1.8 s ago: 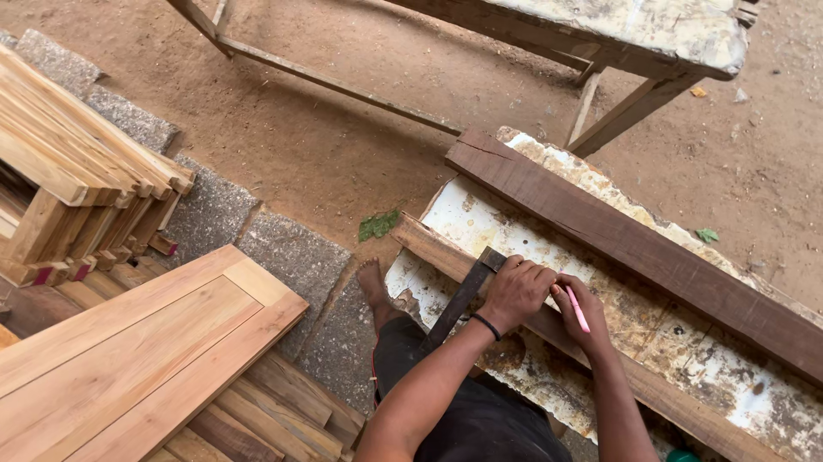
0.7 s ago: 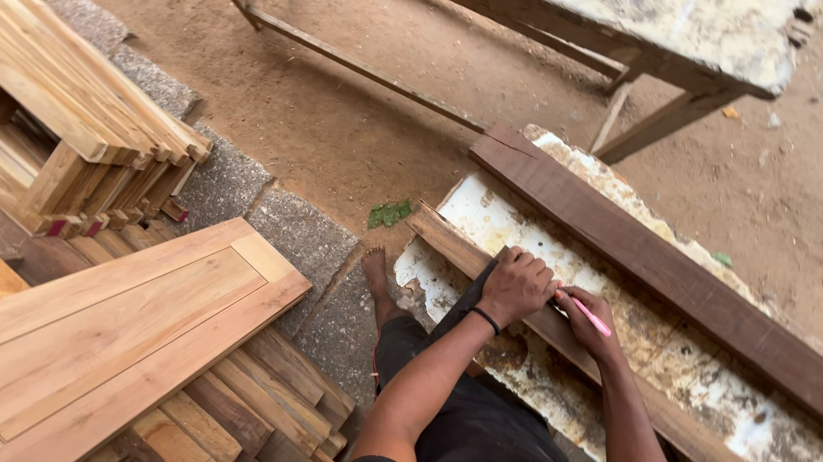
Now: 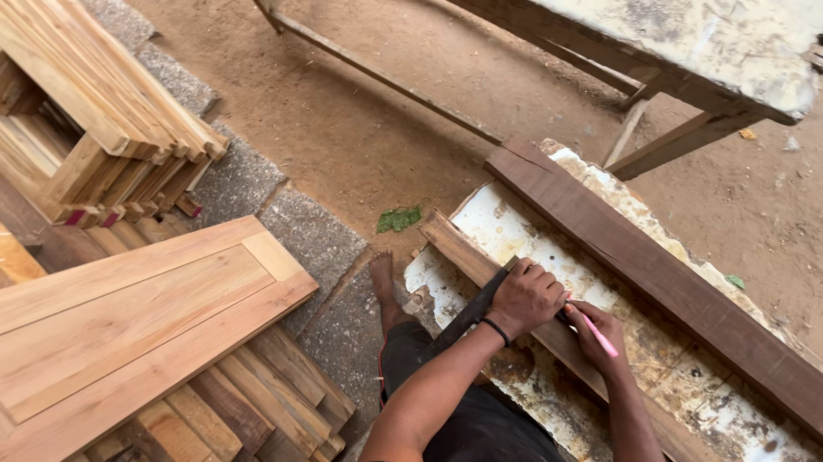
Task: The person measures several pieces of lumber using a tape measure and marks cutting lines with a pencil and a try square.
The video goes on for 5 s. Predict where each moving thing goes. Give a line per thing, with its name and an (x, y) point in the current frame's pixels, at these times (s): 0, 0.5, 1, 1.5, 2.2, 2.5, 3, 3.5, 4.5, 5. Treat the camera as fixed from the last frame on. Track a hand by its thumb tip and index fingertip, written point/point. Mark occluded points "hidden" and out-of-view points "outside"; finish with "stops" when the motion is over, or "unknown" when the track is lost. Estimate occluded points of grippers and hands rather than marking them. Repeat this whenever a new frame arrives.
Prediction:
pink pen: (597, 334) (601, 329) (606, 330) (630, 280) (543, 263) (525, 266) (530, 258) (593, 218) (529, 257) (571, 245)
left hand: (568, 289)/(549, 290) (571, 292)/(553, 291) (571, 287)/(552, 295) (575, 284)/(559, 291) (572, 284)/(566, 267) (570, 286)/(563, 271) (572, 288)/(563, 267) (579, 278)/(560, 282) (570, 282)/(563, 269) (570, 278)/(558, 277)
right hand: (568, 305)/(567, 300) (572, 305)/(568, 302) (591, 301)/(587, 290) (594, 254)/(590, 248) (520, 268)/(519, 262) (508, 273)/(507, 267) (512, 267)/(513, 265) (566, 219)/(571, 218) (514, 270)/(512, 262) (545, 250)/(542, 243)

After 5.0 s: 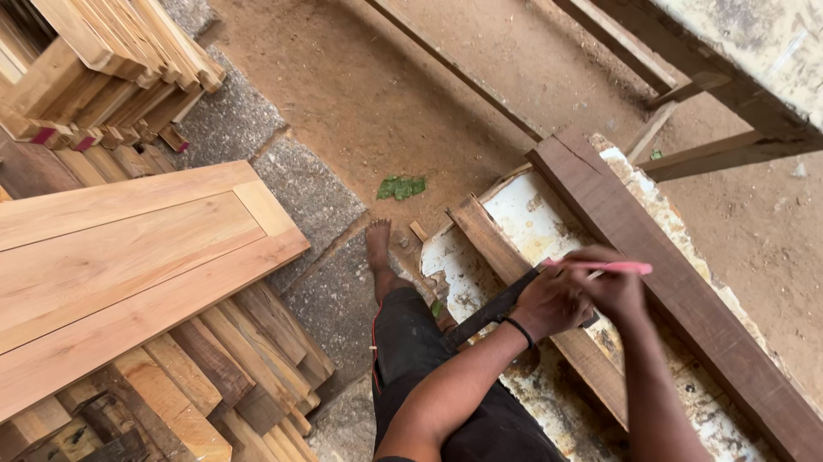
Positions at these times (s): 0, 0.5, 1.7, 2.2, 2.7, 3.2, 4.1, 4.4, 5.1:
dark metal try square: (504, 300) (502, 303) (592, 261) (632, 259) (668, 276) (673, 288) stops
pink pen: (599, 266) (551, 276) outside outside outside outside (555, 404) (541, 385) (465, 415)
green tape measure: hidden hidden hidden outside outside outside (529, 376) (508, 355) (438, 391)
left hand: (585, 295)/(571, 292) (580, 307)/(577, 283) (647, 352)/(632, 320) (668, 342)/(664, 319) (708, 358)/(725, 341) outside (514, 345)/(529, 366) (488, 319)/(520, 343) (443, 397)/(450, 355)
right hand: (570, 265)/(568, 257) (532, 284)/(532, 276) (711, 457)/(703, 449) outside outside outside (531, 389)/(546, 384) (509, 380)/(527, 367) (438, 415)/(450, 418)

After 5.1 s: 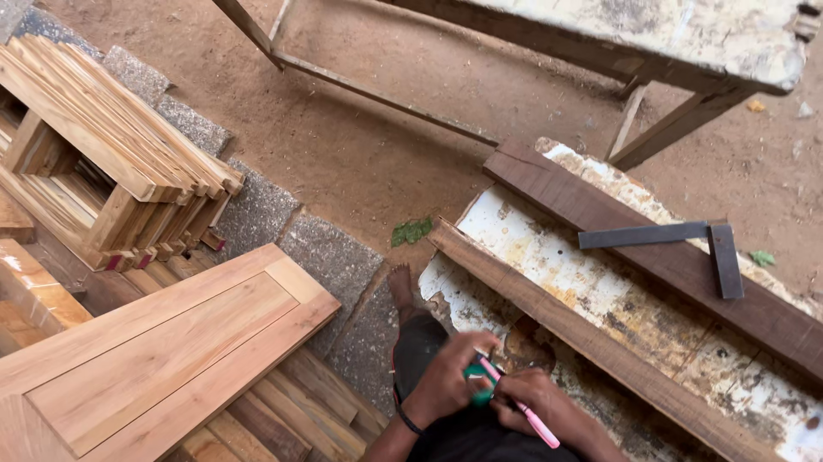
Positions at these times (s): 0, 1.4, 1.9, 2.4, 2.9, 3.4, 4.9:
pink pen: (518, 402) (709, 439) (755, 449) (763, 444) (766, 437) stops
green tape measure: (481, 381) hidden hidden (463, 248) (468, 246) hidden hidden
left hand: (486, 384)/(488, 349) (503, 303)/(495, 297) (485, 263)/(483, 257) (488, 254)/(486, 250) (491, 248)/(486, 242) stops
right hand: (493, 408)/(506, 409) (688, 423)/(689, 416) (724, 437)/(726, 427) (734, 430)/(739, 422) (734, 421)/(740, 411) stops

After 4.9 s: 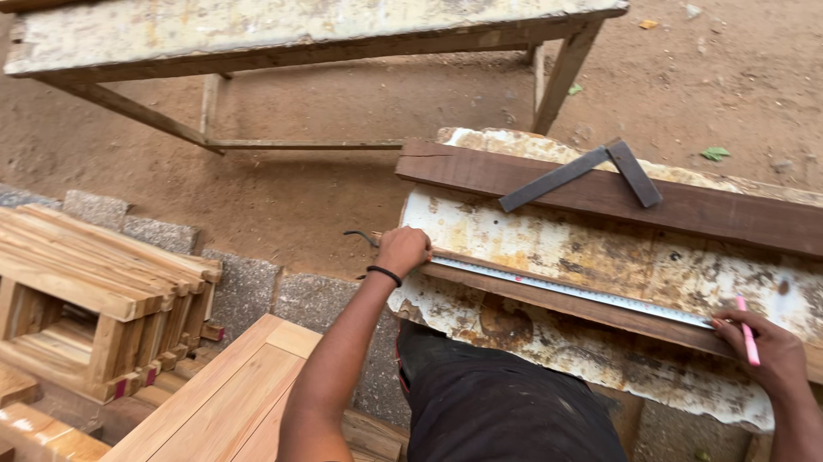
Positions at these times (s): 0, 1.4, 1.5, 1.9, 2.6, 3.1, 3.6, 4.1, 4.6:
pink pen: (747, 331) (782, 361) (793, 357) (777, 352) (783, 349) (784, 346) (805, 355) (816, 368) (806, 325)
green tape measure: hidden (397, 264) (394, 262) (395, 262) (395, 263) (394, 262) (397, 266) (396, 261) (406, 250)
left hand: (430, 254)/(428, 252) (418, 252)/(419, 249) (416, 251)/(417, 250) (415, 249)/(416, 248) (414, 250)/(414, 250) (414, 251)/(415, 249) (417, 253)/(417, 251) (402, 238)/(401, 235) (427, 244)/(419, 223)
right hand: (715, 324)/(722, 319) (732, 338)/(731, 330) (734, 336)/(733, 331) (730, 331)/(727, 326) (729, 330)/(727, 328) (731, 331)/(728, 328) (743, 332)/(741, 333) (776, 337)/(762, 329) (792, 291)/(783, 273)

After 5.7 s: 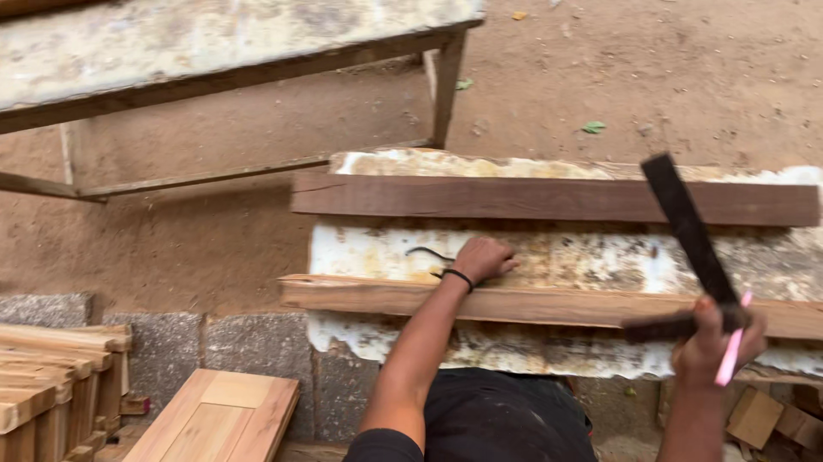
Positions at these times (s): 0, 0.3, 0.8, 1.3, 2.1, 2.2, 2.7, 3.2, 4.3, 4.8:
dark metal try square: (707, 267) (715, 333) (664, 330) (671, 378) (602, 338) (605, 332) stops
pink pen: (733, 340) (727, 394) (667, 373) (732, 408) (600, 405) (599, 400) (609, 397) (599, 402) (661, 339) (638, 336)
left hand: (519, 266)/(505, 261) (528, 258)/(519, 244) (655, 396)/(646, 355) (616, 408)/(621, 377) (569, 292)/(560, 279) (572, 301)/(567, 279) (569, 330)/(582, 289) (569, 315)/(581, 290) (549, 295)/(581, 290) (549, 295)/(583, 290)
right hand: (707, 301)/(718, 316) (706, 355)/(713, 356) (643, 349)/(641, 345) (707, 381)/(696, 360) (587, 379)/(577, 382) (588, 375)/(577, 379) (589, 370)/(575, 380) (584, 377)/(582, 375) (642, 313)/(621, 305) (616, 314)/(617, 303)

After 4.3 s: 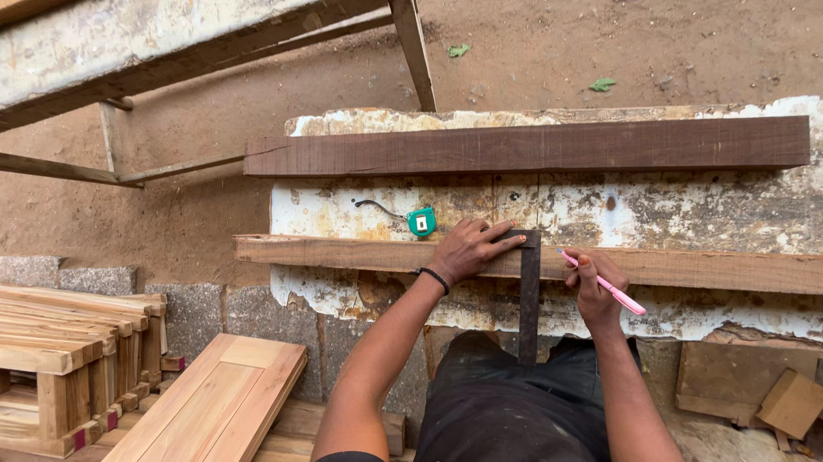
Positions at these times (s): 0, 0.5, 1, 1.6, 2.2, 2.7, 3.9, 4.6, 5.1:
dark metal try square: (530, 269) (530, 272) (530, 272) (531, 272) (531, 280) (527, 217) (525, 147) (517, 139) (517, 139)
pink pen: (604, 284) (579, 281) (574, 288) (578, 294) (571, 364) (669, 364) (708, 384) (694, 396) (699, 365)
green tape measure: (422, 222) (422, 222) (422, 222) (422, 222) (422, 222) (422, 222) (422, 222) (424, 219) (569, 299)
left hand: (496, 244)/(526, 237) (496, 243)/(527, 237) (498, 245)/(525, 238) (497, 246)/(526, 239) (496, 246)/(526, 239) (492, 213)/(484, 204) (487, 163)/(475, 147) (429, 235)/(419, 206) (576, 325)/(566, 276)
right hand: (583, 256)/(569, 251) (557, 258)/(560, 248) (552, 263)/(553, 256) (556, 269)/(563, 261) (541, 344)/(545, 341) (651, 328)/(646, 314) (691, 336)/(687, 324) (677, 349)/(672, 335) (670, 337)/(661, 307)

